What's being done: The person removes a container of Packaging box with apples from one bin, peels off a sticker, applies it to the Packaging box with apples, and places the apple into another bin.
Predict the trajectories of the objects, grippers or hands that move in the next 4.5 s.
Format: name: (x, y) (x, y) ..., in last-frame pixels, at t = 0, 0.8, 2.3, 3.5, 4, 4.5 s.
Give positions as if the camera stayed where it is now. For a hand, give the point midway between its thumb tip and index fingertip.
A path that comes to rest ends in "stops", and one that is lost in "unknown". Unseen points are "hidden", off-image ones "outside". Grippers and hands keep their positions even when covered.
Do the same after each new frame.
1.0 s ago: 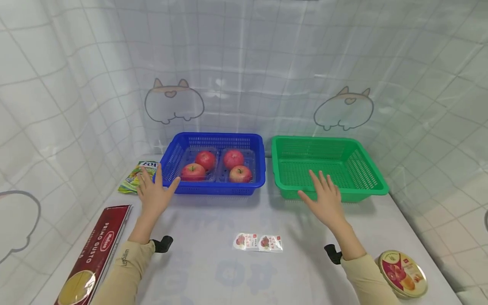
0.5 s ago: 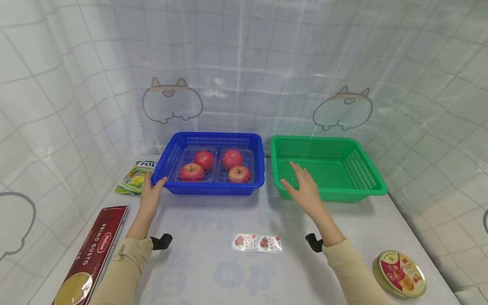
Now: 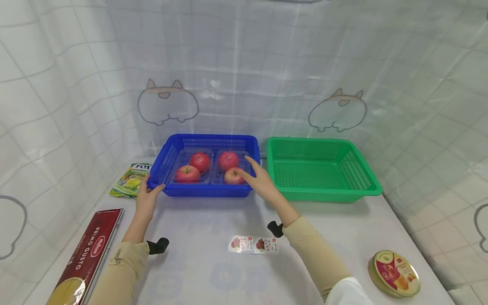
clear plastic box of two apples: (232, 167) (229, 166) (229, 159) (227, 150) (232, 156) (238, 167)
left hand: (145, 179) (145, 179) (145, 180) (200, 155) (196, 157) (202, 161)
right hand: (236, 163) (226, 159) (235, 158) (235, 153) (262, 144) (261, 148)

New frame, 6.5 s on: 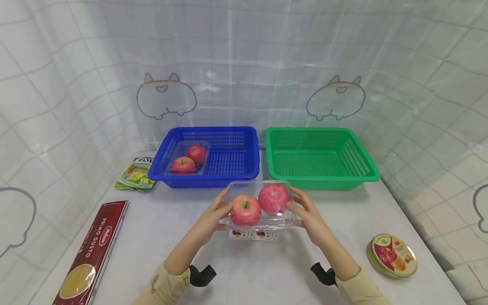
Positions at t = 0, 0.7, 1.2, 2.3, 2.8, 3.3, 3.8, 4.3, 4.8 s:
white and red fruit sticker: (265, 234) (265, 234) (265, 234) (265, 234) (265, 234) (266, 229) (265, 237) (262, 247) (259, 254)
white sticker backing strip: (254, 234) (254, 234) (254, 234) (254, 234) (254, 234) (254, 231) (253, 238) (251, 249) (250, 256)
left hand: (224, 196) (225, 195) (225, 196) (219, 210) (220, 223) (225, 240) (232, 240) (240, 254) (242, 259)
right hand: (281, 196) (277, 198) (274, 198) (283, 209) (280, 219) (260, 245) (256, 259) (254, 268) (246, 255)

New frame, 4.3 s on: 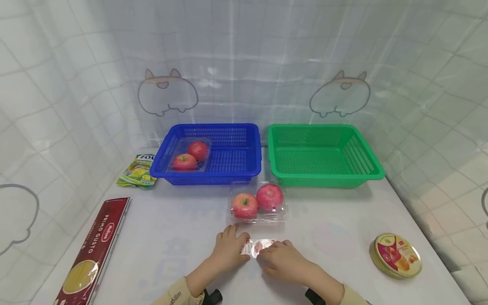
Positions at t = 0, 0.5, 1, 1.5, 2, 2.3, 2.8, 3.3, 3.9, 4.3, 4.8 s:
white and red fruit sticker: (263, 246) (260, 253) (255, 255) (265, 253) (269, 228) (270, 205) (258, 195) stops
white sticker backing strip: (252, 247) (251, 255) (247, 256) (249, 253) stops
left hand: (242, 253) (243, 257) (241, 255) (239, 252) (240, 252) (241, 248) (245, 246) (245, 213) (247, 201) (246, 197) (241, 192)
right hand: (255, 267) (247, 253) (245, 257) (252, 249) (267, 219) (269, 198) (256, 189) (254, 189) (253, 196) (254, 196) (264, 192)

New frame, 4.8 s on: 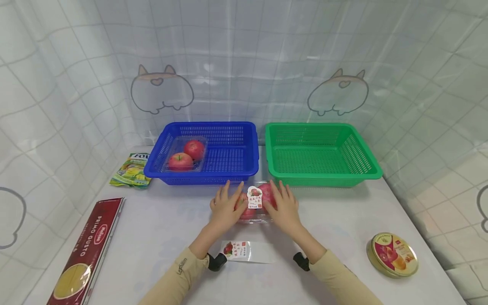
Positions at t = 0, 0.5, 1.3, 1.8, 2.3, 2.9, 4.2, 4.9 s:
clear plastic box of two apples: (255, 202) (255, 202) (258, 202) (266, 198) (271, 197) (271, 190) (313, 145) (329, 145)
white and red fruit sticker: (255, 197) (255, 197) (259, 199) (269, 192) (275, 191) (273, 182) (317, 136) (332, 138)
left hand: (238, 193) (226, 191) (225, 192) (223, 189) (235, 196) (239, 195) (269, 165) (270, 171)
right hand: (262, 192) (272, 193) (277, 190) (290, 170) (290, 161) (298, 161) (328, 151) (343, 147)

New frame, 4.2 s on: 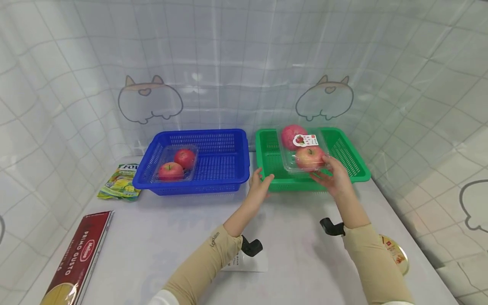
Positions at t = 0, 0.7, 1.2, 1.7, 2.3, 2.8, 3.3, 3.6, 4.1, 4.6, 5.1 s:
clear plastic box of two apples: (302, 149) (318, 149) hidden hidden (321, 158) stops
white and red fruit sticker: (305, 141) (321, 142) hidden hidden (324, 152) stops
left hand: (260, 171) (261, 177) (261, 178) (261, 178) (261, 177) (252, 178) (226, 184) (212, 184) (200, 186) (180, 186) (166, 187)
right hand: (317, 155) (332, 150) unknown

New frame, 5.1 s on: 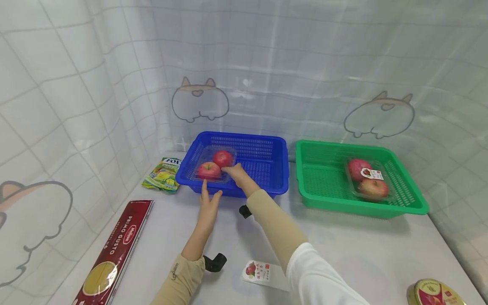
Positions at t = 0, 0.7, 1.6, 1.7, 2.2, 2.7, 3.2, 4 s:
clear plastic box of two apples: (215, 165) (218, 165) (229, 154) (230, 153) (238, 154) (243, 155) (248, 161) (270, 182)
left hand: (205, 186) (203, 184) (199, 170) (201, 166) (211, 161) (214, 162) (215, 164) (235, 173)
right hand: (222, 166) (220, 170) (232, 160) (233, 160) (239, 165) (242, 167) (284, 155) (294, 168)

